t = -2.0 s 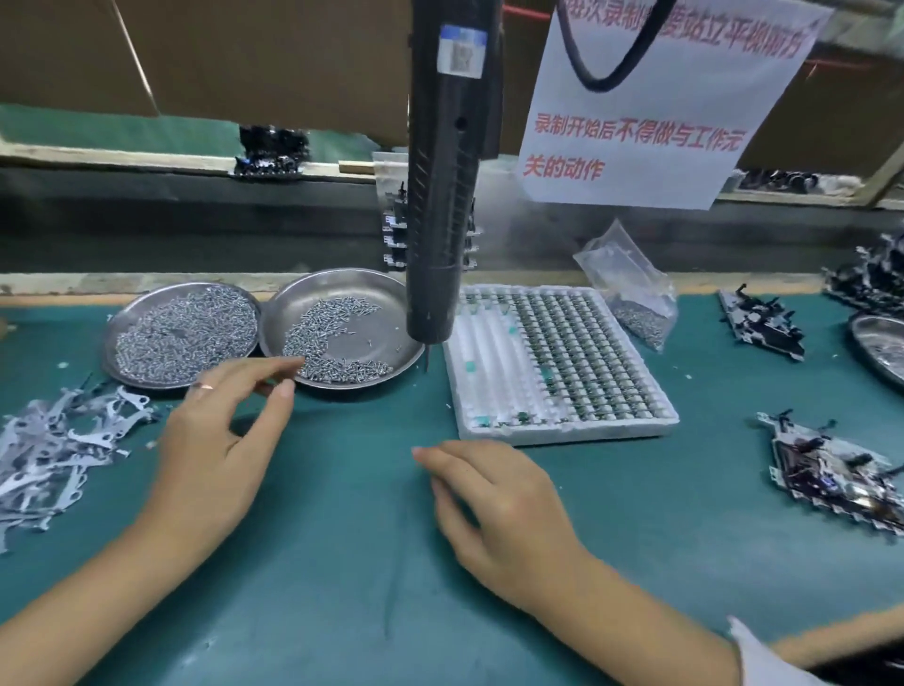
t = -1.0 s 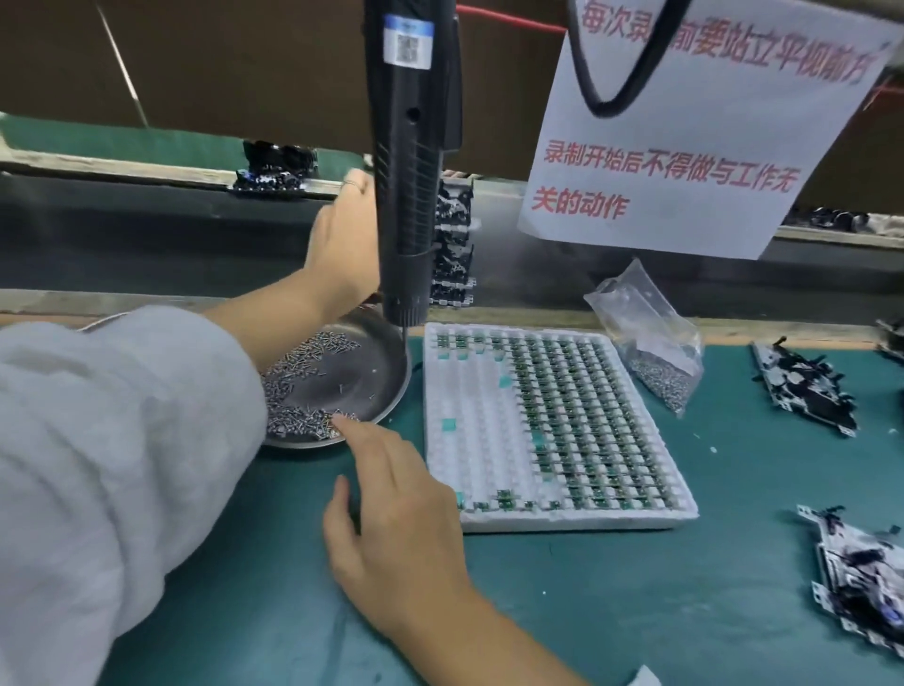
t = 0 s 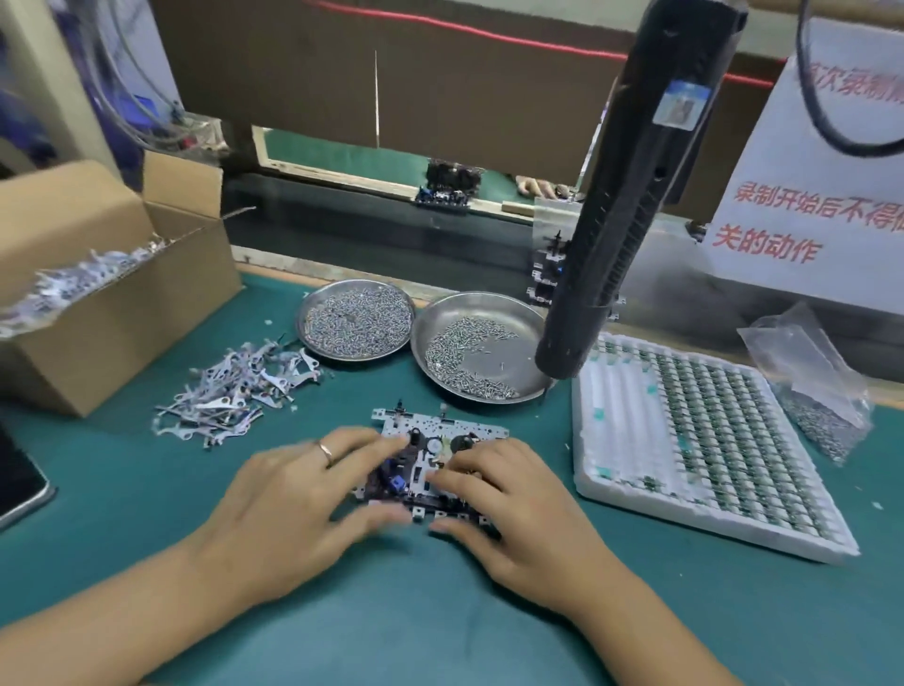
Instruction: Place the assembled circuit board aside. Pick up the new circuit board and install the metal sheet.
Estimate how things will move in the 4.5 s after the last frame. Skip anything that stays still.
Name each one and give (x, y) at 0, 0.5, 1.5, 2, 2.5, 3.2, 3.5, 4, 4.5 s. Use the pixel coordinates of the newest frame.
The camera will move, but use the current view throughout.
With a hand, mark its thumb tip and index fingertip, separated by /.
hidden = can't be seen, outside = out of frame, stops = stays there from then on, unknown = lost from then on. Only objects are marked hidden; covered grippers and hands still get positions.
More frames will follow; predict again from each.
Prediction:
small flat metal sheet: hidden hidden (437, 425) (454, 442) (439, 462) stops
left hand: (406, 495)/(397, 448) (295, 401)/(269, 356) (461, 436)/(457, 377) (443, 437)/(446, 417) (442, 464)/(440, 450) (431, 473)/(444, 452) (433, 474)/(446, 453) (433, 473)/(449, 446) (416, 388)/(424, 377)
right hand: (430, 509)/(434, 470) (439, 499)/(440, 464) (470, 429)/(453, 408) (467, 445)/(465, 432) (464, 464)/(444, 451) (449, 482)/(445, 469) (466, 483)/(461, 483) (468, 464)/(464, 467) (495, 431)/(489, 443)

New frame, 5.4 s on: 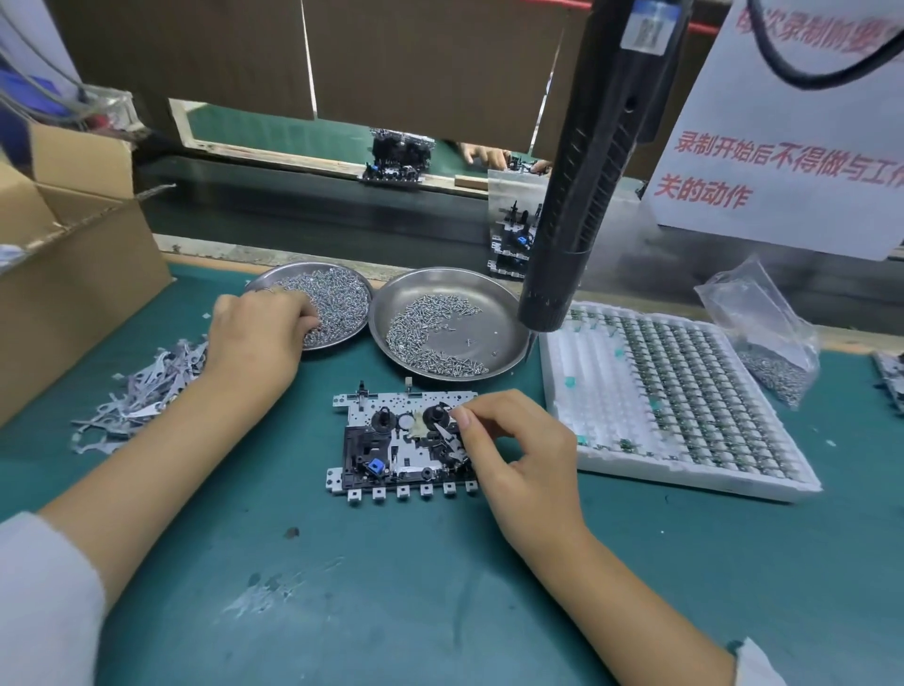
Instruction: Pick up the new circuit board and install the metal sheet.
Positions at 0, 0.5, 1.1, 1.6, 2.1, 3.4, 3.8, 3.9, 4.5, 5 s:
tiny screw: hidden hidden hidden hidden hidden (438, 357) (443, 336) (434, 336) (414, 371) (418, 375)
tiny metal spring: hidden (361, 335) (361, 343) (375, 349) (378, 349) (393, 364) (396, 364) (394, 363) (407, 376) (411, 381)
left hand: (309, 307)/(310, 311) (356, 345)/(361, 318) (350, 341)/(367, 342) (379, 361)/(373, 339) (378, 353)/(379, 343) (398, 376)/(391, 355) (400, 376)/(394, 357) (400, 377)/(393, 352) (412, 391)/(402, 354) (416, 399)/(409, 364)
right hand: (462, 411)/(454, 425) (461, 413)/(453, 423) (438, 354)/(443, 358) (449, 354)/(459, 368) (444, 352)/(437, 358) (438, 361)/(432, 343) (446, 343)/(434, 328) (430, 348)/(429, 329) (415, 389)/(415, 364) (426, 394)/(421, 368)

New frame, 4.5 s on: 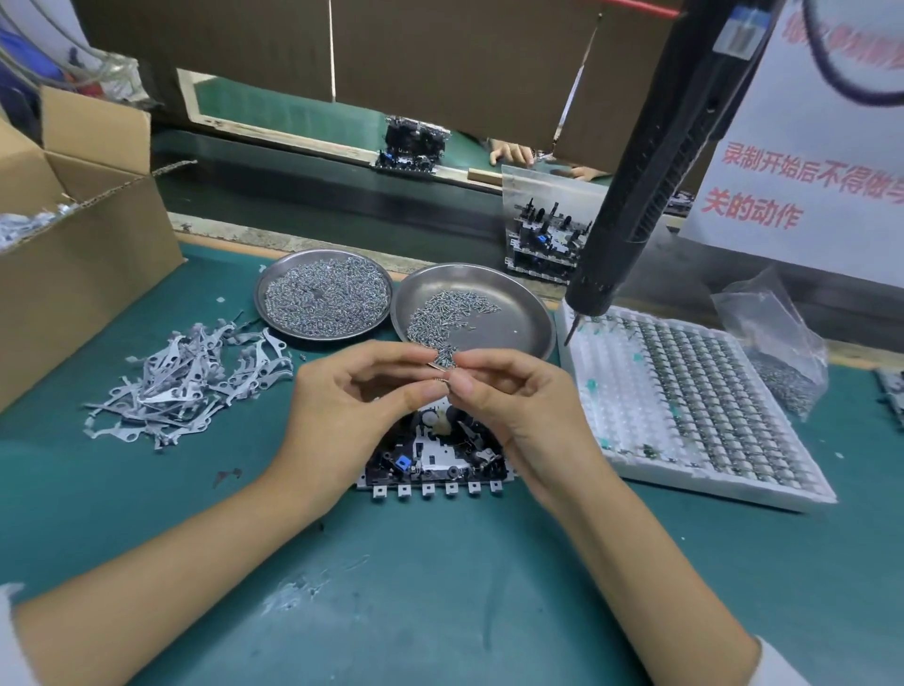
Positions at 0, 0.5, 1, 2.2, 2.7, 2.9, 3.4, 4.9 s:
tiny metal spring: (442, 373) (447, 379) (453, 387) (450, 378) (455, 386) (456, 385) (456, 387) hidden
left hand: (447, 389)/(438, 351) (452, 398)/(445, 361) (455, 405)/(451, 367) (453, 388)/(445, 350) (459, 400)/(456, 362) (459, 402)/(456, 363) (461, 402)/(457, 364) (453, 398)/(454, 373)
right hand: (451, 387)/(451, 361) (461, 393)/(454, 366) (458, 400)/(449, 369) (462, 389)/(462, 356) (469, 398)/(460, 362) (469, 399)/(462, 366) (469, 401)/(461, 370) (514, 383)/(508, 372)

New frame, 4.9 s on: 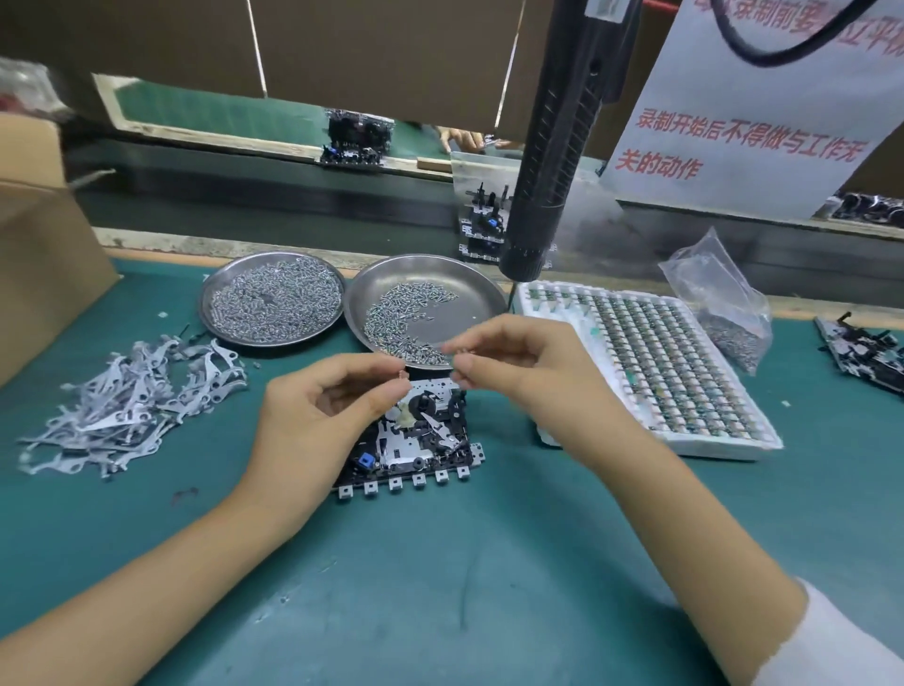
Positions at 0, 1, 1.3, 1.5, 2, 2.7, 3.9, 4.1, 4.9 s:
small green and silver magnetic head: (462, 371) (417, 379) (418, 380) (418, 379) (419, 383) (410, 412) (397, 458) (397, 459) (402, 451)
left hand: (408, 389)/(405, 364) (415, 392)/(415, 368) (416, 393)/(417, 367) (416, 393)/(417, 369) (420, 397)/(421, 374) (415, 420)/(420, 361) (378, 394)/(389, 400) (382, 396)/(390, 401) (408, 470)/(411, 428)
right hand: (466, 368)/(458, 357) (423, 389)/(418, 366) (426, 388)/(420, 367) (427, 388)/(422, 365) (427, 382)/(418, 365) (419, 421)/(404, 399) (401, 459)/(396, 456) (402, 462)/(395, 458) (439, 401)/(419, 380)

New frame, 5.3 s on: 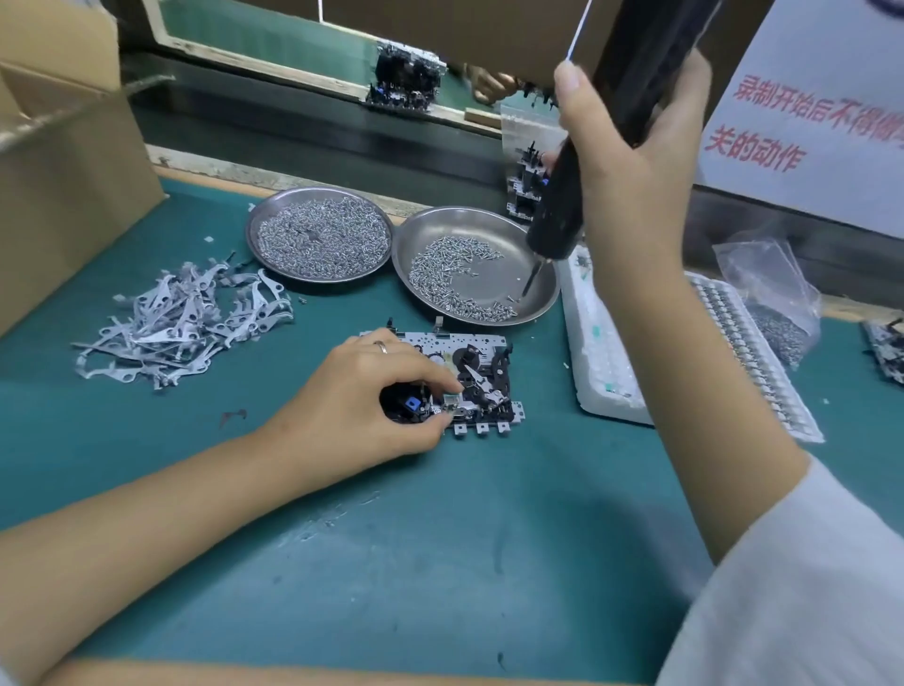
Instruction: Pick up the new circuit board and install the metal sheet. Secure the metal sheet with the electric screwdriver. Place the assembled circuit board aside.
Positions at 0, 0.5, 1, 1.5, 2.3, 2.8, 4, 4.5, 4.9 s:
black electric screwdriver: (633, 78) (601, 151) (600, 152) (599, 153) (616, 152) (662, 62) stops
black and silver circuit board assembly: (531, 175) (531, 175) (531, 175) (531, 175) (531, 175) (531, 175) (531, 175) (531, 175) (529, 151)
left hand: (449, 419)/(463, 390) (449, 417)/(457, 387) (453, 413)/(456, 391) (447, 415)/(453, 394) (445, 419)/(461, 391) (388, 287)/(407, 274) (401, 303)/(419, 286) unknown
right hand: (568, 74)/(633, 45) (490, 213)/(532, 194) (478, 228)/(523, 207) (473, 230)/(521, 214) (502, 231)/(543, 214) (435, 352)/(443, 319) (607, 442)/(591, 404) (470, 353)/(463, 288) (496, 333)/(493, 271)

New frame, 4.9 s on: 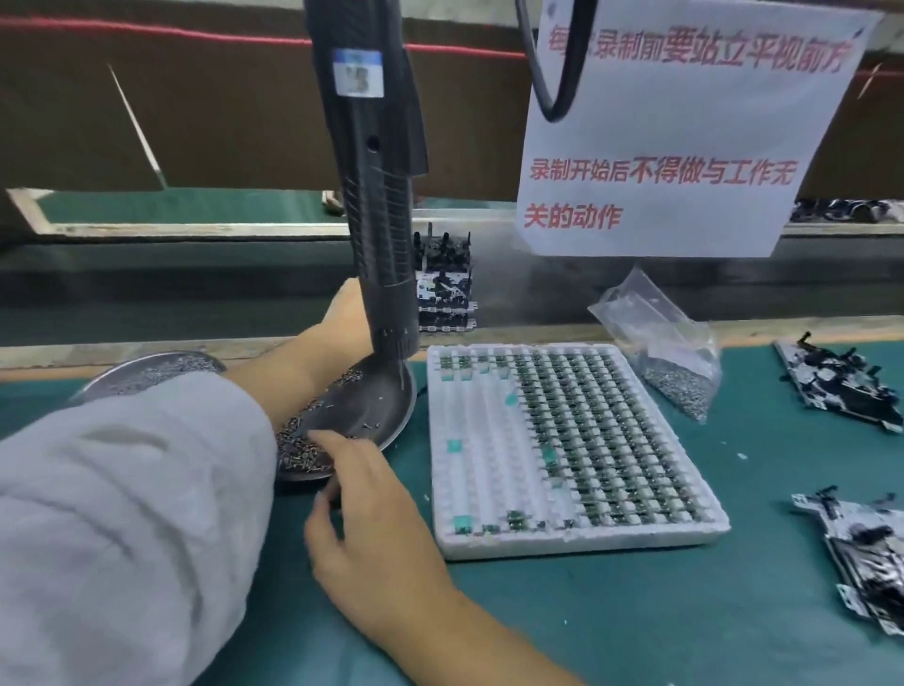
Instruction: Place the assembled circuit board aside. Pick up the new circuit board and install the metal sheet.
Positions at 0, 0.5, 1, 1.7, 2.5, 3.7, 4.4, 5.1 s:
black and silver circuit board assembly: (220, 321) (315, 234) (128, 677) (205, 589) stops
small flat metal sheet: hidden hidden hidden (51, 505) (241, 544) (251, 576) (232, 587) (225, 585)
right hand: (315, 492)/(302, 419) (329, 483)/(317, 412) (256, 549)/(259, 474) (234, 617)/(229, 534) (277, 543)/(257, 530) (266, 579)/(276, 578) (285, 530)/(273, 543) (276, 532)/(271, 547)

